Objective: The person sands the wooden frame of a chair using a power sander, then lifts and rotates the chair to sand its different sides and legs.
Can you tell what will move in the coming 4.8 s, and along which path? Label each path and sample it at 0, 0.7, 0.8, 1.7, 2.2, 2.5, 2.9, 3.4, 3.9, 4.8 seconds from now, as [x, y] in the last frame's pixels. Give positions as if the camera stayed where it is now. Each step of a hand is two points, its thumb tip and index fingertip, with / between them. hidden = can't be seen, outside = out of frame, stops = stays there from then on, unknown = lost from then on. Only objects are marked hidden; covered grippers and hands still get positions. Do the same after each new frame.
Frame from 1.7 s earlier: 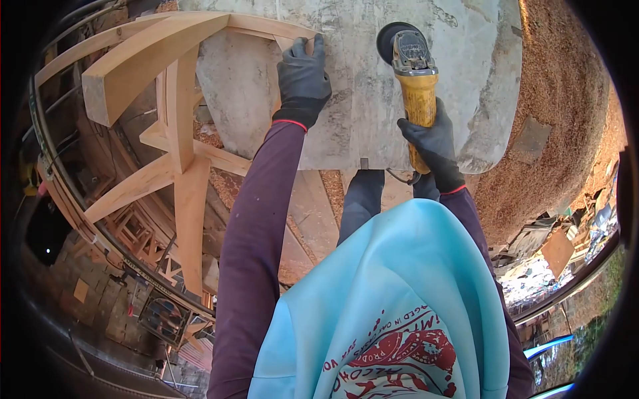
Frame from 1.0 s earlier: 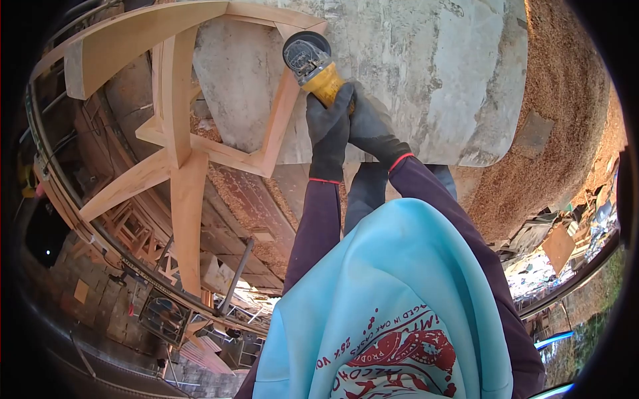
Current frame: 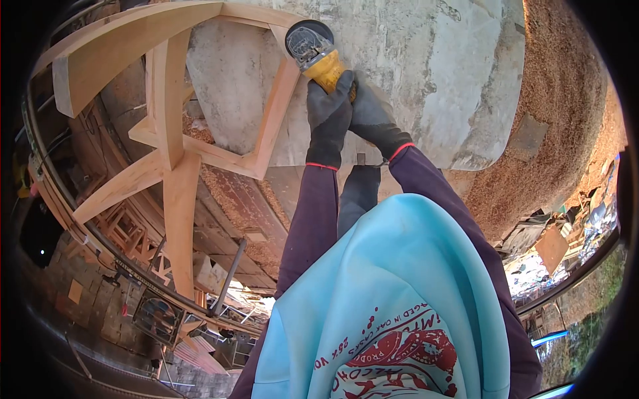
yellow power sander: [326, 71] [330, 67] [330, 70] [328, 79] [321, 82] [333, 77] [353, 69] [430, 73] [431, 73] [420, 69]
left hand: [350, 75]/[333, 74] [352, 70]/[336, 70] [356, 72]/[338, 73] [352, 81]/[335, 83] [345, 82]/[330, 84] [355, 80]/[339, 80] [372, 80]/[352, 78] [324, 58]/[309, 23] [324, 58]/[317, 24] [314, 57]/[301, 27]
right hand: [328, 104]/[344, 83] [335, 105]/[350, 79] [337, 104]/[352, 79] [332, 113]/[346, 90] [336, 118]/[348, 91] [334, 112]/[350, 85] [354, 105]/[367, 79] [410, 103]/[424, 90] [412, 105]/[426, 93] [402, 106]/[416, 90]

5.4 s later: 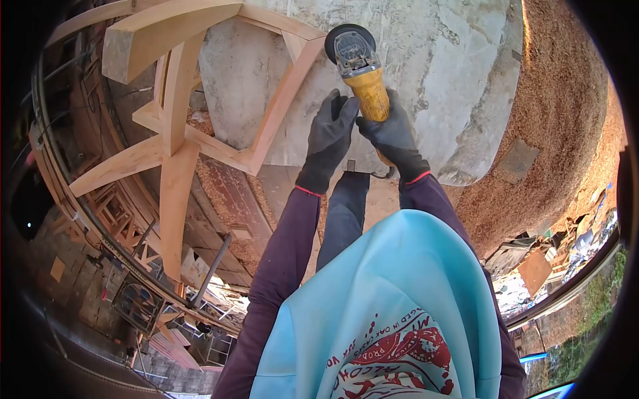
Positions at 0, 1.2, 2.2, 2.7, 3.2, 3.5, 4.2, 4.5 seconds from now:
yellow power sander: [367, 87] [338, 77] [329, 85] [403, 76] [417, 89] [393, 87] [313, 73] [326, 69]
left hand: [355, 102]/[347, 90] [355, 85]/[344, 87] [351, 89]/[339, 91] [332, 64]/[317, 45] [325, 70]/[322, 38] [340, 89]/[330, 71] [333, 77]/[320, 75] [345, 73]/[330, 71]
right hand: [358, 118]/[373, 94] [338, 109]/[351, 91] [336, 113]/[349, 92] [385, 106]/[400, 90] [399, 119]/[414, 103] [381, 120]/[396, 99] [312, 105]/[328, 84] [323, 101]/[338, 79]

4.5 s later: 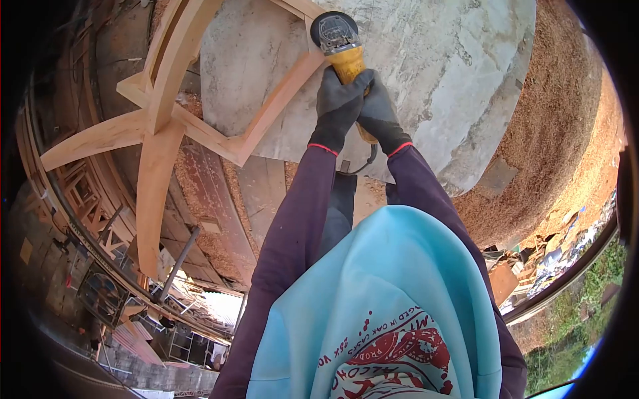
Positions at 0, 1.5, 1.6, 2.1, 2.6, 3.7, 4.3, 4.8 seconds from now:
yellow power sander: [347, 64] [272, 158] [285, 143] [358, 71] [311, 121] [308, 46] [292, 25] [291, 23]
left hand: [369, 72]/[350, 67] [283, 158]/[282, 153] [297, 144]/[294, 140] [376, 78]/[355, 78] [329, 121]/[317, 122] [326, 56]/[307, 51] [308, 33]/[294, 33] [306, 29]/[292, 30]
right hand: [338, 96]/[356, 77] [292, 171]/[295, 154] [302, 161]/[307, 141] [357, 101]/[369, 84] [323, 145]/[330, 124] [296, 77]/[317, 63] [280, 54]/[304, 41] [280, 50]/[303, 38]

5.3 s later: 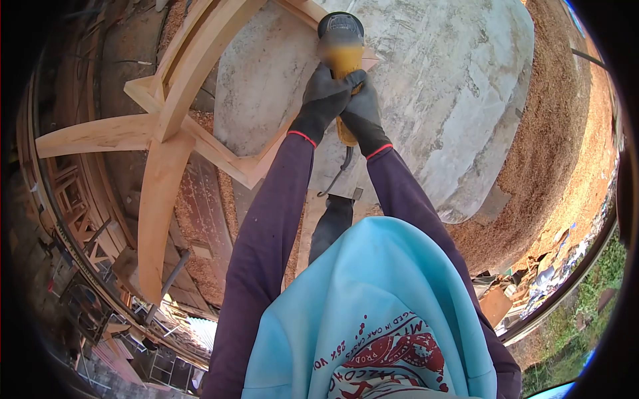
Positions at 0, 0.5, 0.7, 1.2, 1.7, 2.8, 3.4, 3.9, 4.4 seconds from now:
yellow power sander: [344, 62] [367, 93] [358, 77] [327, 46] [328, 39] [379, 161] [412, 191] [463, 199] [469, 220]
left hand: [362, 72]/[343, 67] [382, 108]/[362, 93] [373, 93]/[353, 81] [345, 57]/[326, 54] [346, 48]/[328, 47] [396, 182]/[372, 160] [390, 227]/[379, 205] [405, 249]/[395, 227] [410, 282]/[405, 262]
right hand: [329, 89]/[349, 78] [348, 116]/[365, 106] [340, 104]/[357, 93] [315, 74]/[335, 64] [317, 67]/[337, 56] [360, 193]/[377, 174] [388, 220]/[399, 199] [432, 230]/[440, 214] [442, 252]/[445, 234]

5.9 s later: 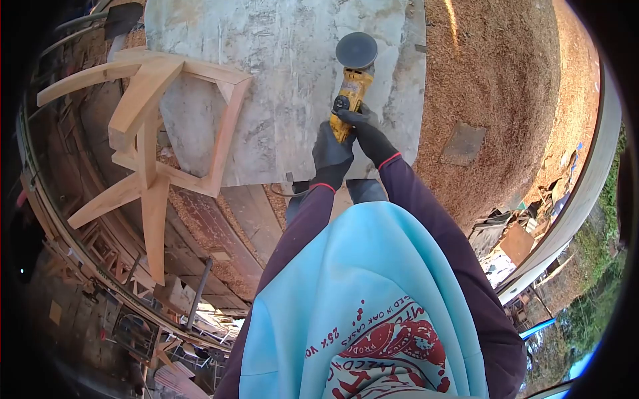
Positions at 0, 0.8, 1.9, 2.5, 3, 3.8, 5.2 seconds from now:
yellow power sander: [351, 88] [360, 127] [353, 138] stops
left hand: [354, 136]/[333, 130] [345, 156]/[335, 148] [261, 250]/[249, 241] [265, 301]/[264, 297] [260, 312]/[259, 308] [227, 301]/[230, 300] [207, 332]/[202, 314]
right hand: [341, 113]/[341, 106] [341, 149]/[352, 142] [371, 208]/[376, 204] [399, 283]/[417, 267] [385, 258]/[407, 229] [173, 311]/[159, 300] [209, 333]/[198, 314]

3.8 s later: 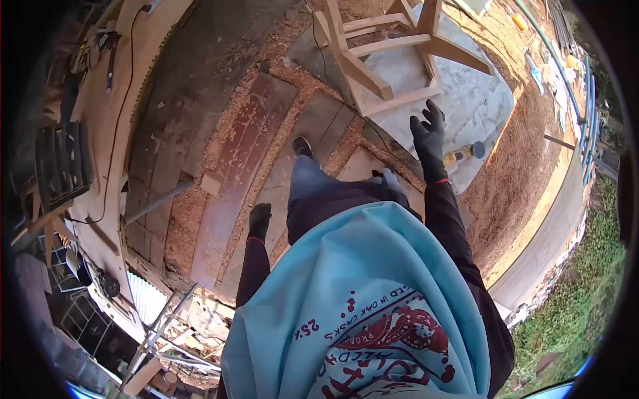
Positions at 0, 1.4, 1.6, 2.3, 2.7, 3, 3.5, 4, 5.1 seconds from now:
wooden chair frame: [389, 44] [389, 44] [389, 44] [389, 44] [389, 44] [390, 46] [389, 49] [396, 62] [384, 45]
left hand: [268, 207]/[268, 209] [358, 180]/[356, 161] [354, 161]/[355, 145] [316, 97]/[310, 89] [331, 79]/[327, 76] [333, 4]/outside outside outside outside
right hand: [412, 119]/[425, 103] [387, 174]/[390, 150] [389, 153]/[395, 135] [387, 117]/[420, 98] [376, 95]/[390, 76] [376, 77]/[384, 78] [386, 83]/[395, 78] [468, 107]/[464, 99] [434, 112]/[445, 123]

